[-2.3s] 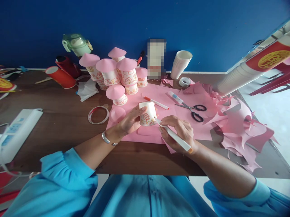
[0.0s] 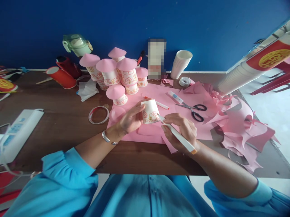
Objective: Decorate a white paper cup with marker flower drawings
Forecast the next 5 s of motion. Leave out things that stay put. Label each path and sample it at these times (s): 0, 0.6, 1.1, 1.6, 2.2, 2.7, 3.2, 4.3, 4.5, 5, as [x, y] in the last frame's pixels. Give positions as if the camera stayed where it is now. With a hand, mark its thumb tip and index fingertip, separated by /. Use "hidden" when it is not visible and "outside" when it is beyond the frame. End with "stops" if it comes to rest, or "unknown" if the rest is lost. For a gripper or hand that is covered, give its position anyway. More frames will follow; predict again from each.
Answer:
white marker with orange end: [177, 134] [176, 135] [174, 136] [173, 136] [173, 137] [178, 140] [173, 134] stops
right hand: [164, 124]/[163, 124] [162, 124]/[162, 126] [161, 125]/[161, 126] [160, 125]/[160, 126] [159, 127]/[158, 130] [162, 128]/[160, 130] [160, 126]/[160, 124] stops

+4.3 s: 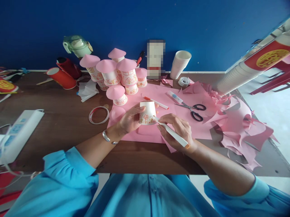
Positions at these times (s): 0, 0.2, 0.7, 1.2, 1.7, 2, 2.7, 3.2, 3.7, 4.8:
white marker with orange end: [172, 133] [172, 133] [171, 132] [171, 135] [176, 138] [173, 134] [172, 134] [171, 132] [171, 132] [170, 137]
left hand: [146, 105]/[155, 104] [146, 106]/[155, 104] [146, 106]/[155, 104] [146, 107]/[155, 105] [145, 106]/[154, 102] [143, 101]/[151, 99] [145, 104]/[152, 103] [146, 107]/[153, 103] unknown

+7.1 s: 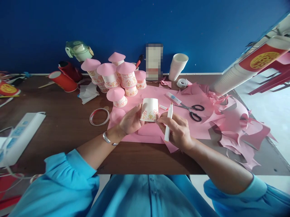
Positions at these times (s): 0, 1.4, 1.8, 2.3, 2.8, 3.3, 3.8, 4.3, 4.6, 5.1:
white marker with orange end: [169, 122] [168, 121] [167, 123] [169, 120] [168, 121] [167, 122] [167, 122] [167, 122] [167, 123] [177, 132]
right hand: [160, 121]/[157, 121] [162, 119]/[159, 119] [160, 120]/[158, 122] [161, 118]/[161, 120] [159, 120]/[158, 119] [160, 120]/[158, 121] [159, 120]/[158, 121] [159, 121]/[158, 121] [158, 121]/[157, 121] [166, 134]/[159, 112]

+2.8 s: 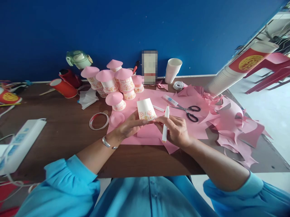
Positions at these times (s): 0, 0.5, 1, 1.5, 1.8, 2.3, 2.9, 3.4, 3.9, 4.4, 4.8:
white paper cup with flower drawings: [146, 110] [148, 112] [148, 112] [148, 112] [148, 112] [147, 111] [147, 110] [146, 110] [145, 110] [148, 114] [148, 117]
white marker with orange end: [165, 123] [164, 123] [165, 123] [164, 124] [164, 124] [173, 132] [174, 133] [173, 125] [173, 125] [173, 123] [171, 121]
left hand: [150, 121]/[153, 114] [151, 125]/[155, 113] [152, 126]/[155, 113] [152, 126]/[153, 114] [151, 125]/[153, 112] [147, 123]/[150, 115] [147, 123]/[151, 112] [146, 121]/[150, 111] [148, 121]/[149, 113] [157, 127]/[147, 107] [157, 129]/[148, 106]
right hand: [156, 122]/[155, 121] [157, 122]/[156, 123] [157, 122]/[156, 123] [157, 123]/[155, 123] [156, 123]/[155, 123] [163, 135]/[156, 114] [161, 128]/[159, 120] [163, 125]/[158, 114] [163, 126]/[159, 111] [163, 119]/[158, 111] [163, 116]/[157, 110]

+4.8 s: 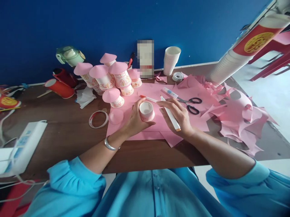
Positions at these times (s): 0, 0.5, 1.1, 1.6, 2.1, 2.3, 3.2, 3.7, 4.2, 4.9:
white paper cup with flower drawings: [147, 112] [145, 110] [144, 114] [144, 113] [136, 106] [139, 108] [144, 109] [143, 109] [142, 105] [141, 105]
white marker with orange end: [170, 114] [170, 109] [168, 107] [173, 107] [174, 102] [183, 88] [165, 115] [164, 111] [158, 104] [163, 99]
left hand: [156, 123]/[146, 100] [145, 110]/[142, 101] [133, 101]/[139, 100] [146, 116]/[147, 104] [138, 111]/[143, 101] [146, 116]/[147, 106] [153, 121]/[149, 104] [152, 119]/[148, 103] [148, 118]/[147, 100] [149, 116]/[140, 98]
right hand: [162, 110]/[155, 103] [164, 106]/[157, 99] [161, 106]/[157, 96] [164, 105]/[159, 96] [169, 97]/[161, 95] [177, 80]/[168, 84] [151, 109]/[151, 111] [153, 105]/[151, 105] [153, 103]/[147, 99] [155, 99]/[152, 95]

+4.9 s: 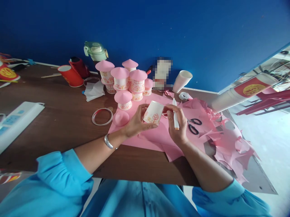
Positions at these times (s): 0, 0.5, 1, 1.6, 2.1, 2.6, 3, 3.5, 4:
white paper cup with flower drawings: [153, 113] [157, 115] [159, 113] [154, 107] [153, 107] [154, 109] stops
white marker with orange end: [175, 114] [174, 112] [175, 111] [181, 112] [183, 110] [182, 123] [176, 127] [176, 127] [179, 126]
left hand: [158, 126]/[151, 107] [149, 116]/[159, 116] [159, 129]/[151, 108] [148, 112]/[155, 109] [147, 112]/[153, 107] [152, 118]/[151, 106] [155, 119]/[152, 107] [156, 119]/[154, 108] [154, 117]/[155, 107]
right hand: [168, 112]/[165, 107] [165, 115]/[165, 105] [162, 115]/[168, 105] [174, 107]/[174, 103] [184, 105]/[174, 100] [174, 117]/[173, 116] [168, 119]/[166, 118] [168, 120]/[166, 119] [171, 117]/[169, 117]

